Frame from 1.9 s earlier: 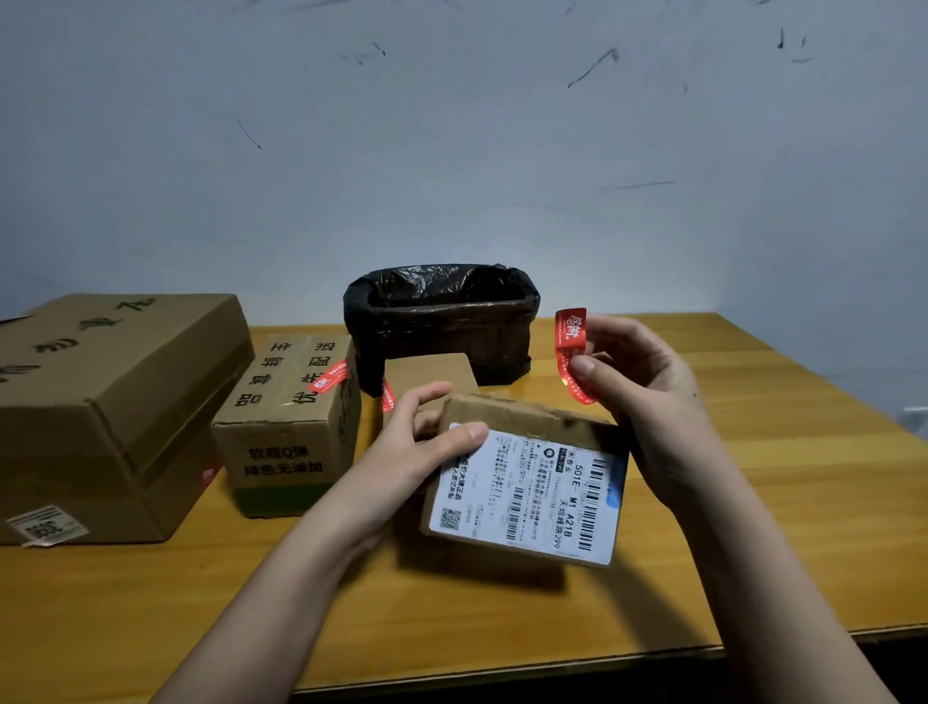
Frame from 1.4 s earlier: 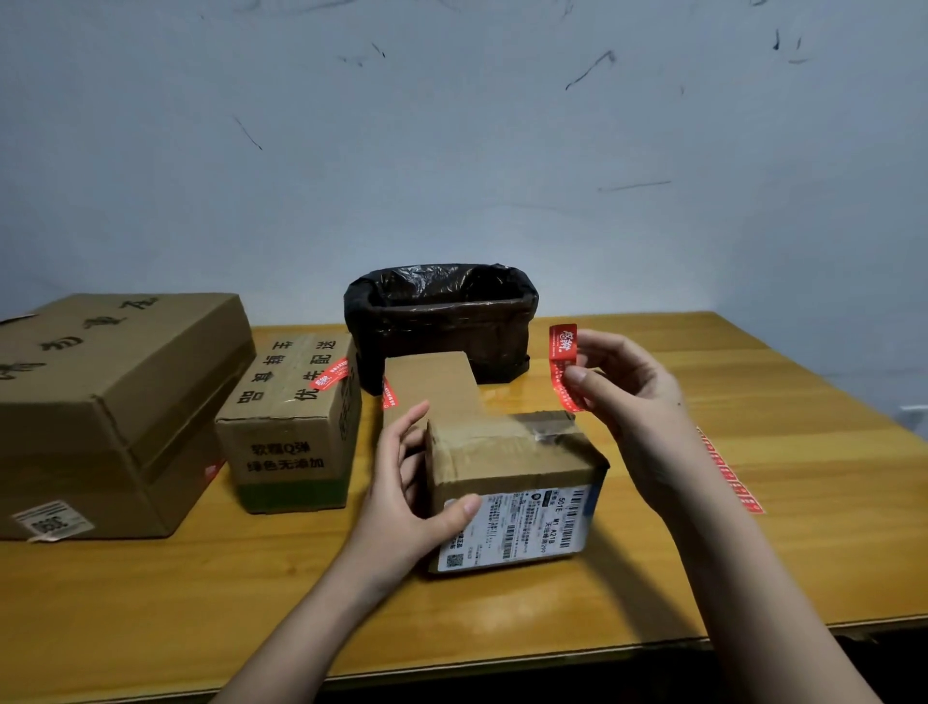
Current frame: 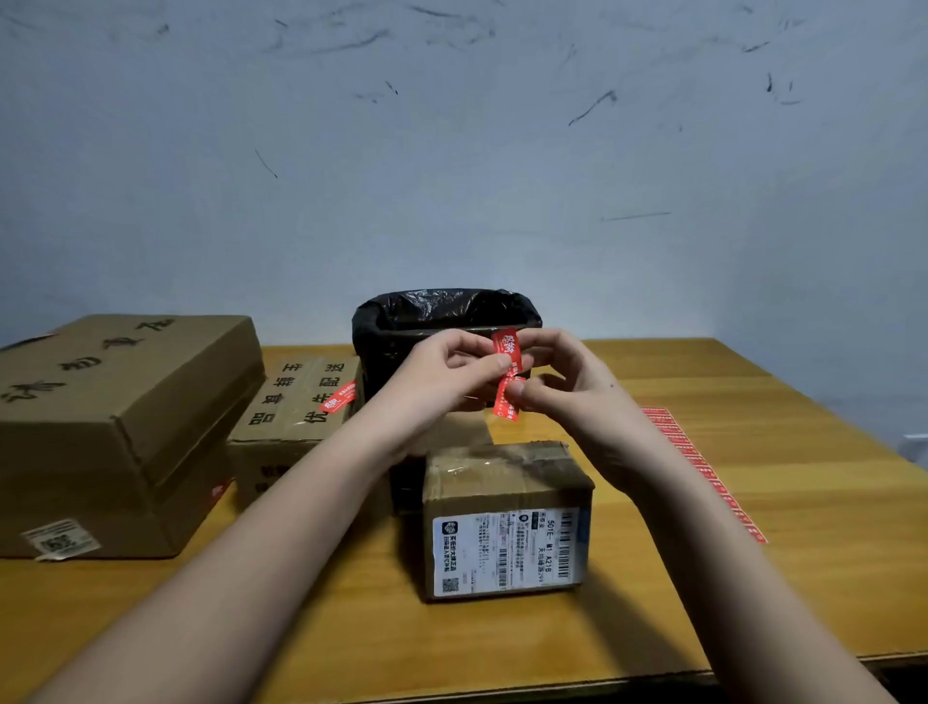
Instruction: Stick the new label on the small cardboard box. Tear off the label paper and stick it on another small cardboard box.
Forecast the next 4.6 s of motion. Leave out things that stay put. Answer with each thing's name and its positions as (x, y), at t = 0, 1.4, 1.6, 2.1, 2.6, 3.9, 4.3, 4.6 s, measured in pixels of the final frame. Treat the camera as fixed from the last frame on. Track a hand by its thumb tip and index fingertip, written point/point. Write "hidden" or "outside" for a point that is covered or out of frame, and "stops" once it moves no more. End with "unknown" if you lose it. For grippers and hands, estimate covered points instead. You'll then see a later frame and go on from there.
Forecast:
curled old red label: (508, 372) (459, 277) (457, 295) (451, 315) hidden hidden hidden hidden
left hand: (509, 360)/(503, 352) (450, 270)/(442, 260) (442, 283)/(444, 286) (428, 307)/(429, 299) (431, 308)/(421, 320) (441, 301)/(442, 311) (473, 279)/(472, 277) (552, 308)/(547, 315)
right hand: (506, 389)/(505, 343) (473, 282)/(469, 280) (471, 299)/(468, 295) (475, 314)/(468, 307) (482, 309)/(477, 319) (475, 309)/(482, 305) (500, 284)/(499, 283) (557, 322)/(560, 332)

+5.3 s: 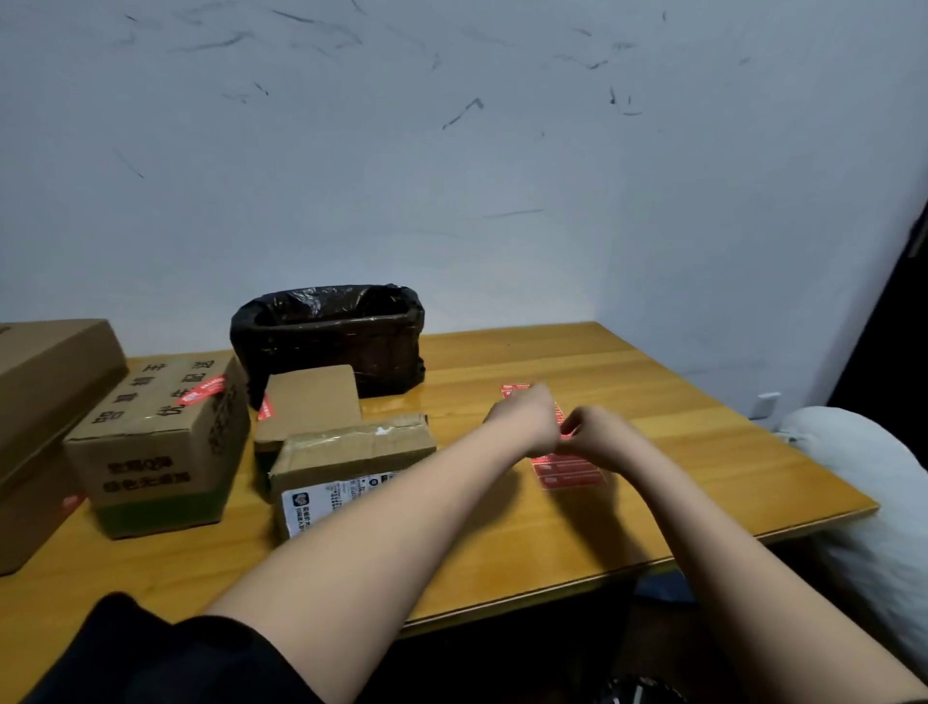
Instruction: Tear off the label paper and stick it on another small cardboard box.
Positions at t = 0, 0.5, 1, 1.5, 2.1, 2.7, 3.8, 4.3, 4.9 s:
flat new red label: (571, 480) (571, 480) (571, 480) (571, 480) (571, 480) (561, 465) (543, 411) (528, 411) (528, 422)
sheet of red labels: (557, 435) (557, 435) (547, 421) (545, 419) (558, 427) (555, 422) (514, 405) stops
left hand: (541, 422)/(538, 401) (541, 442)/(527, 430) (542, 436)/(549, 431) (532, 438)/(541, 437) (549, 415)/(559, 429) (533, 426)/(539, 426) (521, 419)/(524, 414) (527, 417)/(516, 411) (514, 411)/(515, 415)
right hand: (543, 449)/(557, 442) (549, 480)/(587, 460) (539, 473)/(571, 443) (535, 468)/(554, 448) (580, 418)/(593, 413) (561, 441)/(573, 416) (545, 413)/(549, 399) (548, 420)/(549, 398) (548, 414)/(551, 406)

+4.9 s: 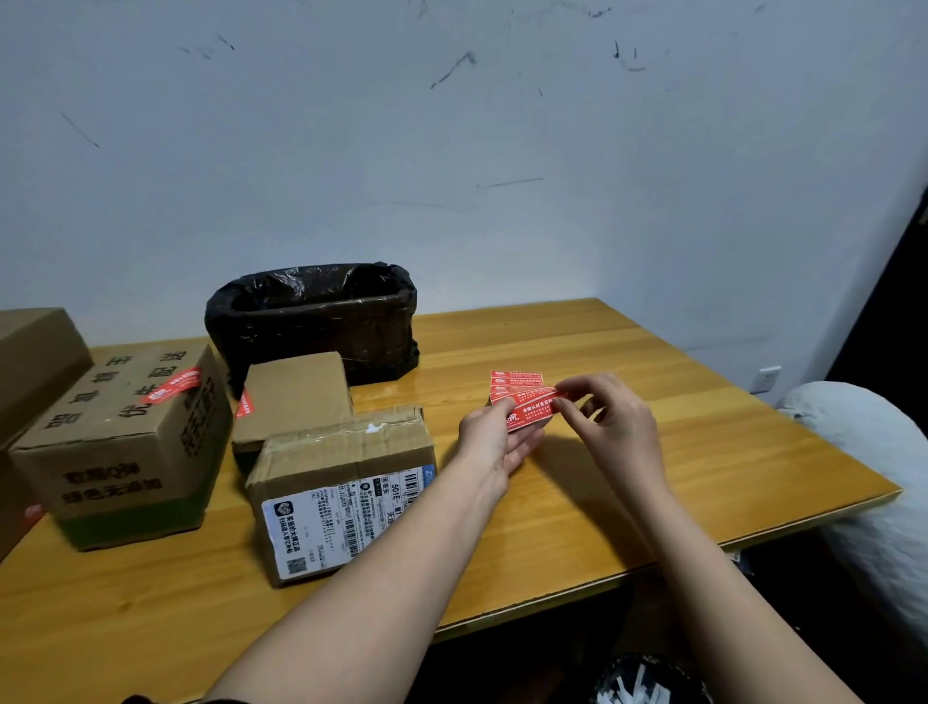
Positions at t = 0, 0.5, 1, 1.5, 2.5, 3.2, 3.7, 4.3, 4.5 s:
flat new red label: (531, 409) (527, 419) (533, 428) (562, 395) (504, 317) (333, 349) (303, 366) (324, 414) (328, 417)
sheet of red labels: (519, 395) (518, 396) (503, 399) (510, 414) (466, 417) stops
left hand: (516, 399)/(516, 402) (513, 408)/(512, 409) (522, 424)/(533, 421) (536, 446)/(536, 439) (474, 279)/(464, 289) (307, 338)/(301, 362) (273, 342)/(270, 379) (292, 386)/(278, 418) (294, 392)/(279, 422)
right hand: (553, 402)/(555, 393) (549, 407)/(553, 405) (559, 410)/(563, 405) (596, 382)/(597, 383) (547, 309)/(546, 310) (378, 330)/(378, 334) (360, 344)/(359, 349) (361, 386)/(374, 398) (359, 390)/(373, 402)

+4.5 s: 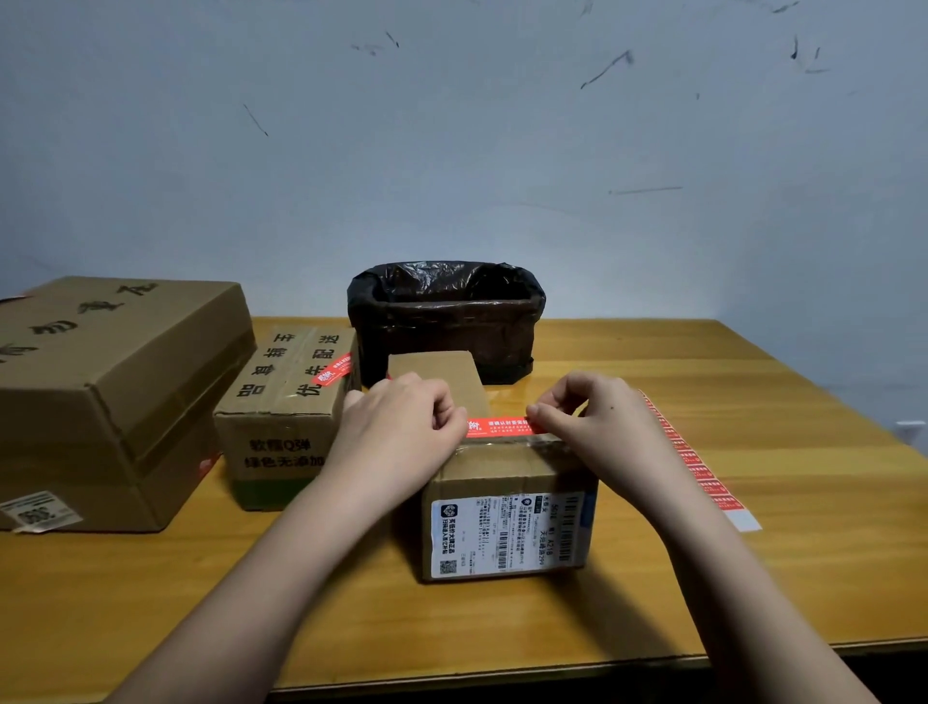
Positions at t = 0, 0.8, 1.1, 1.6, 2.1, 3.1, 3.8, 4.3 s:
flat new red label: (500, 427) (500, 439) (500, 440) (500, 441) (499, 441) (501, 443) (498, 444) (506, 446)
left hand: (462, 395)/(447, 423) (464, 399)/(449, 423) (463, 403)/(446, 428) (458, 410)/(437, 432) (443, 421)/(452, 421) (487, 499)/(471, 456) (488, 494)/(458, 415) (513, 490)/(437, 404)
right hand: (523, 401)/(537, 416) (519, 417)/(536, 430) (518, 418)/(536, 431) (523, 417)/(531, 417) (549, 413)/(529, 398) (527, 482)/(529, 441) (521, 481)/(539, 429) (564, 428)/(565, 404)

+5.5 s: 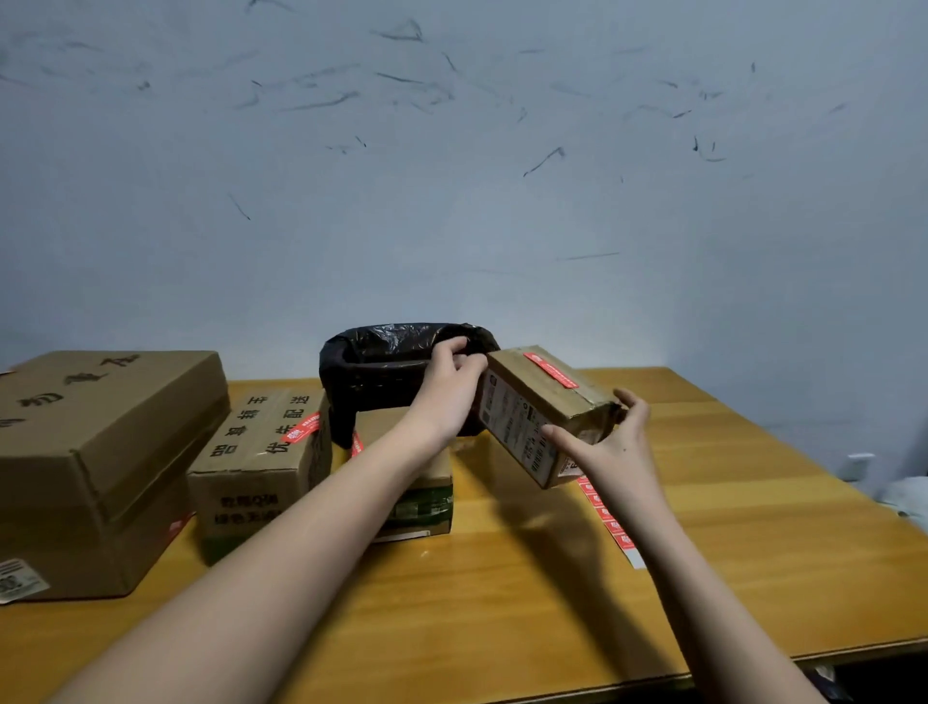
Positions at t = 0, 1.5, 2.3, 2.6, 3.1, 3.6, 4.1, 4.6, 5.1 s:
small cardboard box with clear tape and shipping label: (547, 414) (517, 433) (507, 432) (505, 430) (503, 433) (513, 437) (525, 433) (516, 397) (538, 432)
flat new red label: (551, 370) (526, 398) (507, 399) (508, 396) (497, 397) (503, 398) (502, 377) (501, 357) (520, 395)
left hand: (481, 349)/(468, 333) (460, 399)/(444, 374) (461, 407)/(446, 382) (457, 401)/(442, 375) (460, 402)/(448, 377) (488, 412)/(494, 393) (555, 426)/(495, 378) (529, 392)/(486, 331) (559, 423)/(503, 375)
right hand: (543, 428)/(613, 386) (504, 443)/(569, 409) (485, 450)/(551, 409) (483, 447)/(557, 399) (487, 461)/(555, 402) (583, 469)/(576, 441) (555, 478)/(542, 451) (566, 475)/(561, 455) (568, 485)/(577, 459)

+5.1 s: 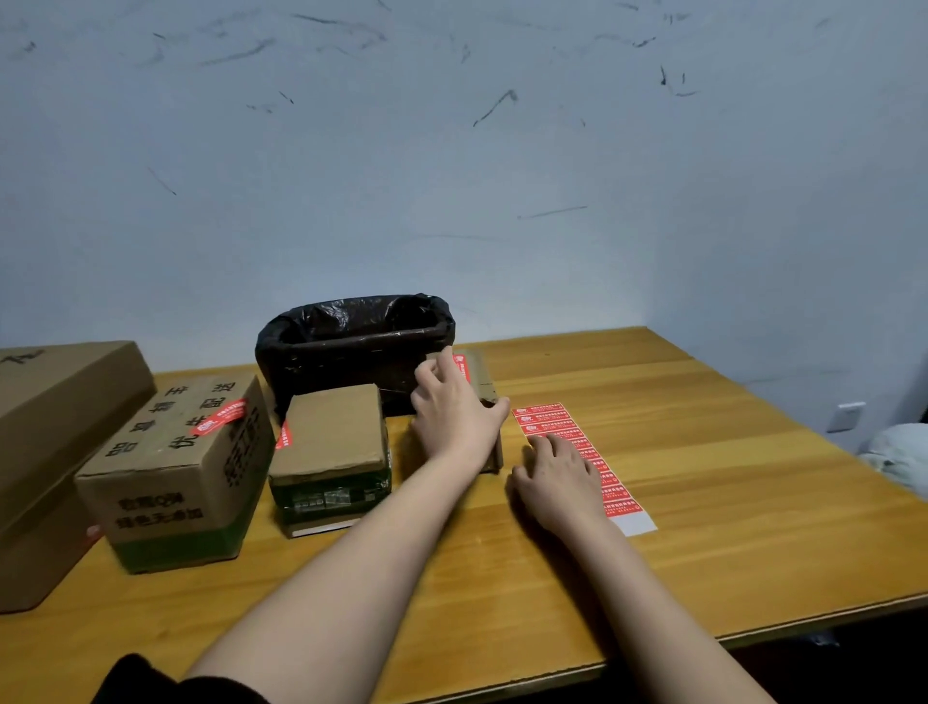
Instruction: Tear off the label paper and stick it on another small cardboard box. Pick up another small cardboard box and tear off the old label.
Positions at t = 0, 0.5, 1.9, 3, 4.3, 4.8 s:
small cardboard box with clear tape and shipping label: (471, 406) (471, 405) (335, 410) stops
flat new red label: (463, 367) (459, 368) (425, 374) hidden hidden hidden
small cardboard box with green tape: (332, 457) (332, 457) (335, 447) (334, 447) (394, 402) (378, 380)
left hand: (505, 395)/(443, 346) (512, 393)/(442, 350) (266, 408)/(265, 390) (248, 390)/(209, 338) (212, 384)/(310, 408) (235, 390)/(282, 384)
right hand: (520, 460)/(533, 430) (523, 452)/(534, 426) (278, 475)/(344, 400) (363, 427)/(374, 371) (416, 355)/(456, 324) (420, 332)/(447, 328)

